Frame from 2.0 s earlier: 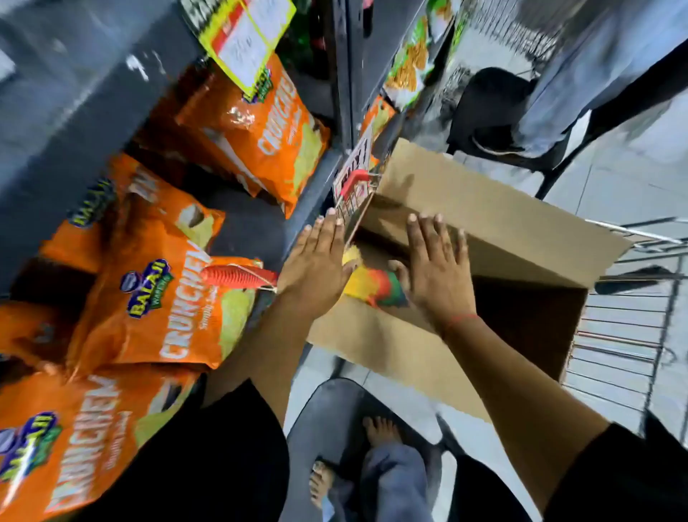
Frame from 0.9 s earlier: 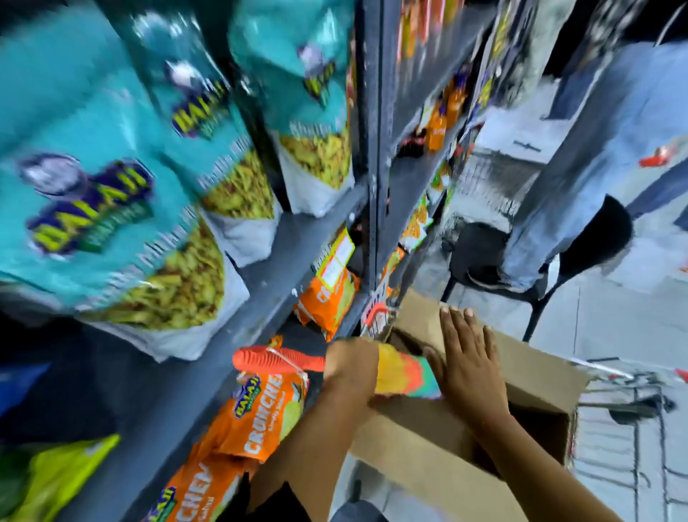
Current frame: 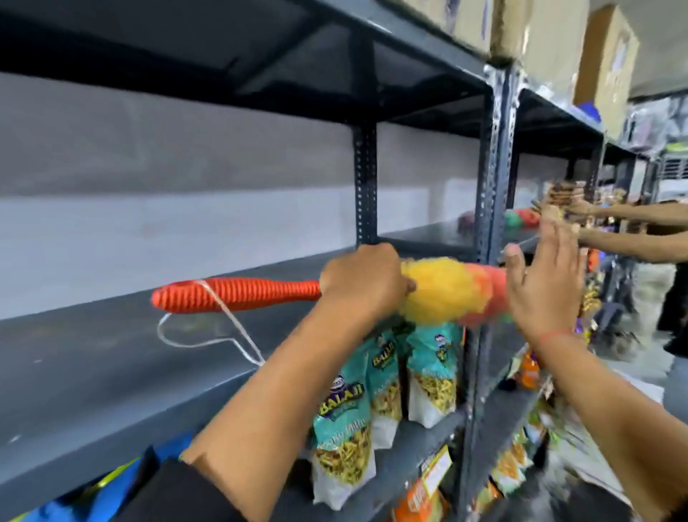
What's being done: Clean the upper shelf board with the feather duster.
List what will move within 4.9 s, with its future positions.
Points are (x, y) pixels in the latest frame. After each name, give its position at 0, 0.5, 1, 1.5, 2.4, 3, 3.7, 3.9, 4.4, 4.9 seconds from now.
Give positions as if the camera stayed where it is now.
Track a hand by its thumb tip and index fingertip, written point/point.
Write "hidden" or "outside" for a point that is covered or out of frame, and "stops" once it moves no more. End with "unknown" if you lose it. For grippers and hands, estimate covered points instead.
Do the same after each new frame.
rainbow feather duster with red handle: (435, 291) (328, 298) (318, 277) (275, 308) outside outside outside outside outside hidden
left hand: (417, 276)/(388, 271) (300, 294)/(278, 302) (272, 290)/(264, 305) (202, 305)/(190, 344) outside outside unknown
right hand: (513, 245)/(548, 216) (393, 248)/(424, 223) (372, 251)/(400, 232) (379, 251)/(407, 233) (87, 305)/(157, 240) (73, 319)/(131, 245) outside outside outside outside

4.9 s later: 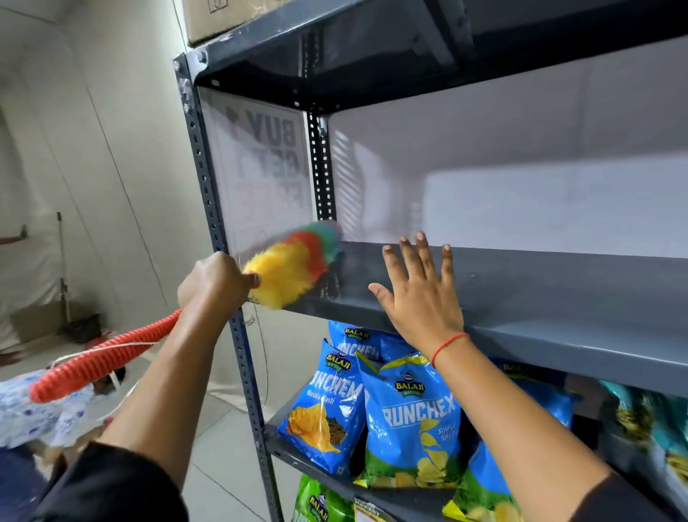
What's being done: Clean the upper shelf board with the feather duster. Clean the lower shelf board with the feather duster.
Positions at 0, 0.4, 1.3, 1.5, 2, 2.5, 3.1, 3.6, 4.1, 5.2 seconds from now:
rainbow feather duster with red handle: (277, 273) (266, 277) (357, 276) (397, 286) (549, 287) (679, 287) outside outside outside outside
left hand: (256, 275)/(233, 294) (235, 280)/(210, 305) (335, 283)/(306, 294) (362, 275)/(339, 291) (505, 283)/(480, 289) (642, 274)/(602, 279) outside outside outside outside
right hand: (371, 281)/(389, 241) (371, 280)/(390, 241) (422, 272)/(444, 237) (453, 273)/(479, 236) (645, 265)/outside outside outside outside unknown

